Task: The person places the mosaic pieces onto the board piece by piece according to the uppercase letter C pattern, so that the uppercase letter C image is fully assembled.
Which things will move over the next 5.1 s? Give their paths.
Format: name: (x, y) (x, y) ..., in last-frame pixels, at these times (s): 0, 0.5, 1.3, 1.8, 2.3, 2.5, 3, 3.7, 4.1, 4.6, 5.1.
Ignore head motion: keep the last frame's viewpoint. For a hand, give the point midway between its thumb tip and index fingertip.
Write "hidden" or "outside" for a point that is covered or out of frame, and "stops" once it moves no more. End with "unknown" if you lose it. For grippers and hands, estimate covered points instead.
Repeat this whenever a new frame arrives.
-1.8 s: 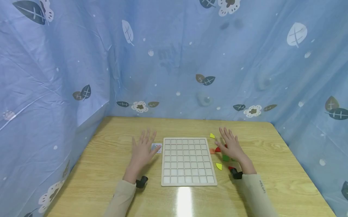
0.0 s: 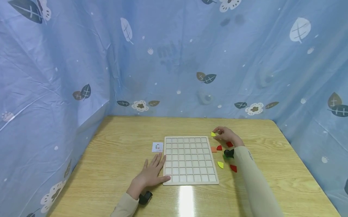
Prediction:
yellow quarter-circle mosaic piece: (213, 134) (210, 136) (210, 135) (210, 135) (210, 135) (211, 134) (205, 133) (195, 136) (191, 139) (184, 142) (181, 144)
right hand: (214, 136) (215, 136) (213, 137) (213, 136) (213, 137) (214, 135) (208, 134) (198, 138) (193, 141) (186, 143) (183, 144)

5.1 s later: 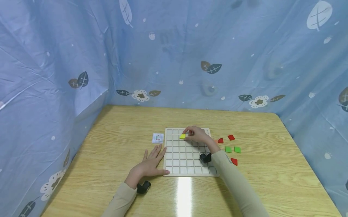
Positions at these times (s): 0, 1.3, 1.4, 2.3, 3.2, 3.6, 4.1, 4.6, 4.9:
right hand: (184, 137) (184, 138) (185, 139) (196, 137) (214, 137) (224, 137) (231, 138) (235, 138) (235, 139)

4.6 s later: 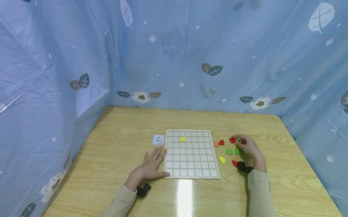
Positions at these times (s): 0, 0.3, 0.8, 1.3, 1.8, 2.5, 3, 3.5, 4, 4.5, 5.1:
red square mosaic piece: (232, 140) (233, 141) (233, 140) (231, 138) (223, 137) (208, 139) (201, 138) (193, 138) (189, 139) stops
right hand: (236, 140) (236, 141) (236, 141) (235, 140) (226, 139) (211, 140) (203, 139) (195, 139) (192, 140) (191, 141) (194, 141)

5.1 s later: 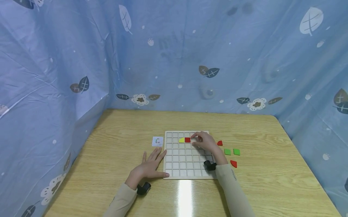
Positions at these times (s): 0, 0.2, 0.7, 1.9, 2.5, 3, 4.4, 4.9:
yellow quarter-circle mosaic piece: (221, 160) (221, 160) (221, 160) (221, 160) (221, 160) (220, 159) (208, 151) (202, 147)
right hand: (192, 142) (195, 142) (203, 141) (217, 152) (223, 160) (221, 161) (208, 152) (202, 149)

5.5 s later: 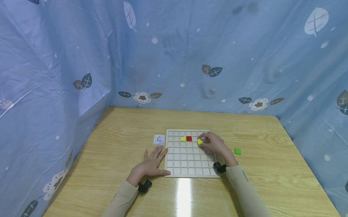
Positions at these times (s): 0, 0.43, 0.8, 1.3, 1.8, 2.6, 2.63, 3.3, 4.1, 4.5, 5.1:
right hand: (200, 143) (199, 143) (201, 142) (200, 141) (200, 139) (198, 140) (198, 140) (197, 141) (204, 141) (212, 142) (225, 146)

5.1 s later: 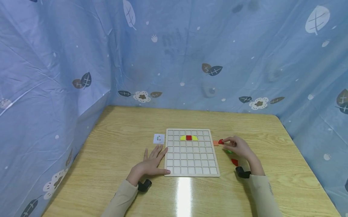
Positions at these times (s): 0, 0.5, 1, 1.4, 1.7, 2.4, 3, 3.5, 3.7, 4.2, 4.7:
green square mosaic piece: (229, 151) (229, 150) (227, 150) (223, 147) (218, 146) (207, 147) (195, 144) (189, 143) (187, 143) (183, 143) (183, 143)
right hand: (225, 145) (232, 152) (230, 152) (226, 149) (221, 149) (209, 149) (197, 146) (191, 145) (189, 145) (185, 145) (185, 145)

